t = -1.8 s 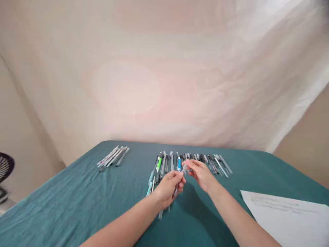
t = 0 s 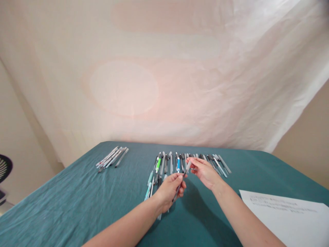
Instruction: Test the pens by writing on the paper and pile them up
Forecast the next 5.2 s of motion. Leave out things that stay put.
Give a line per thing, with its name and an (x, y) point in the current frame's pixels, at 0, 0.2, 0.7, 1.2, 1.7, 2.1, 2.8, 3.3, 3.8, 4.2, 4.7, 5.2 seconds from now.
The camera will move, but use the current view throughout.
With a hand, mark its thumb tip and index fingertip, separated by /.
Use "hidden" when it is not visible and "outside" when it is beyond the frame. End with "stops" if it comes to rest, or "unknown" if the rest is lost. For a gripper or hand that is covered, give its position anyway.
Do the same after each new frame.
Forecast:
dark translucent pen: (178, 189) (178, 190) (176, 192) (166, 172) (167, 177) (172, 185) (171, 186) (166, 181) (165, 179) (166, 178) (168, 184) (179, 192)
clear pen cap: (189, 166) (191, 163) (194, 171) (176, 187) (170, 186) stops
thin ink refill: hidden hidden hidden hidden hidden hidden hidden (181, 189) (171, 196) stops
left hand: (184, 176)/(186, 177) (185, 177)/(186, 179) (184, 175)/(184, 179) (170, 159)/(172, 162) (173, 163)/(174, 165) (179, 172)/(179, 176) (179, 171)/(178, 176) (176, 166)/(175, 172) (174, 165)/(173, 168) (171, 164)/(173, 166) (172, 166)/(175, 170) (140, 155)/(134, 148)
right hand: (191, 159)/(188, 160) (194, 156)/(193, 157) (191, 162)/(189, 163) (174, 177)/(172, 178) (174, 179)/(172, 177) (184, 162)/(180, 163) (180, 168)/(179, 170) (182, 173)/(184, 177) (174, 181)/(176, 186) (175, 181)/(176, 185) (169, 177)/(168, 179) (177, 185)/(179, 182)

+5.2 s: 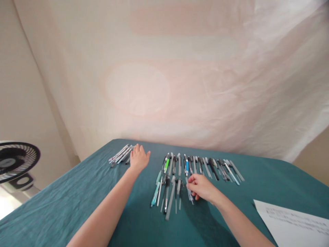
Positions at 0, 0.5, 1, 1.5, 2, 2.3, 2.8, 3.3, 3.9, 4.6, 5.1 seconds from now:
dark translucent pen: (190, 193) (187, 197) stops
white and pale blue pen: hidden hidden (144, 152) (144, 152) (144, 152) (151, 153) (193, 184) (186, 188) (181, 187) (183, 182) (188, 176)
left hand: (150, 153)/(144, 146) (138, 156)/(130, 152) (145, 159)/(142, 155) (145, 157)/(142, 157) (146, 156)/(143, 154) (153, 156)/(150, 159) (199, 177)/(197, 182) (196, 169)/(198, 178) (192, 169)/(195, 173) (185, 164)/(189, 164) (184, 160)/(185, 161)
right hand: (186, 186)/(188, 183) (185, 189)/(187, 188) (183, 192)/(183, 188) (185, 188)/(184, 189) (183, 189)/(187, 194) (189, 177)/(192, 183) (200, 162)/(197, 163) (196, 165)/(192, 171) (200, 163)/(197, 166) (189, 177)/(190, 178) (193, 167)/(191, 176)

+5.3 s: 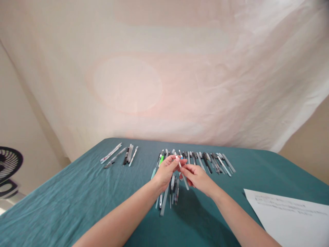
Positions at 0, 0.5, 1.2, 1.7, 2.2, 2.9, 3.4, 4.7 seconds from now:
white and pale blue pen: (182, 174) (183, 178) (187, 180) (188, 180) (187, 183) (190, 182) (191, 180) (189, 184)
left hand: (179, 158)/(181, 159) (180, 158)/(184, 159) (181, 160)/(181, 162) (181, 160)/(181, 162) (181, 160)/(180, 164) (181, 161)/(178, 164) (181, 164)/(180, 168) (186, 185)/(181, 185)
right hand: (181, 168)/(181, 176) (181, 175)/(179, 182) (183, 174)/(184, 176) (183, 172)/(183, 176) (183, 170)/(181, 177) (180, 176)/(187, 176) (184, 170)/(190, 175) (182, 173)/(186, 179)

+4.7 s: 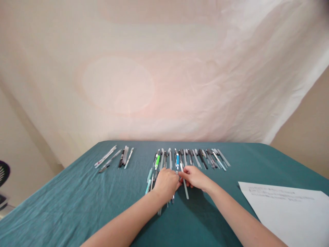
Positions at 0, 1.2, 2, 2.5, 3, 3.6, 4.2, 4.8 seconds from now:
white and pale blue pen: (185, 182) (190, 179) (183, 190) stops
black ink refill: hidden (177, 165) (170, 162) (175, 176) (182, 185) (187, 200) stops
white pen: (129, 158) (129, 158) (129, 158) (129, 158) (129, 158) (130, 153) (136, 156) (174, 164)
left hand: (182, 183)/(177, 184) (170, 154)/(170, 156) (165, 150)/(165, 151) (173, 159)/(174, 161) (176, 163)/(175, 161) (138, 157)/(131, 152) (136, 158)/(136, 157) (176, 164)/(180, 161)
right hand: (177, 172)/(182, 177) (183, 176)/(188, 179) (180, 179)/(182, 175) (180, 178)/(180, 177) (177, 175)/(181, 179) (181, 181)/(187, 188) (184, 182)/(188, 189) (185, 160)/(185, 167)

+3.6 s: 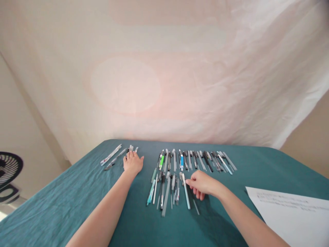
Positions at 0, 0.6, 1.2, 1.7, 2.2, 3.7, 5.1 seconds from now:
white pen: (135, 152) (141, 155) (183, 164) (185, 172) (185, 176) (184, 182) (185, 181)
left hand: (143, 156)/(136, 151) (141, 157)/(141, 156) (183, 164)/(186, 162) (190, 167)/(191, 174) (192, 169)/(193, 177) (189, 167)/(193, 169) (188, 167)/(189, 172)
right hand: (186, 182)/(192, 189) (189, 183)/(193, 191) (191, 161)/(191, 168) (191, 158)/(193, 167) (190, 161)/(192, 169) (188, 163)/(188, 166) (191, 161)/(188, 163)

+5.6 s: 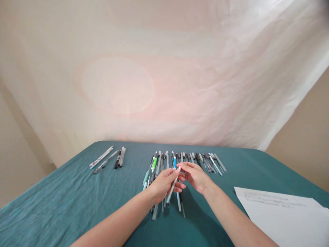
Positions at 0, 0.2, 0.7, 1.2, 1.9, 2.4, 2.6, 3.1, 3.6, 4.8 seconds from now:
right hand: (181, 164)/(179, 166) (183, 162)/(178, 165) (182, 164)/(178, 166) (183, 163)/(181, 164) (186, 174)/(187, 176) (182, 187)/(188, 189) (185, 185)/(187, 186) (187, 189)/(183, 185) (185, 189)/(183, 189) (204, 150)/(203, 152)

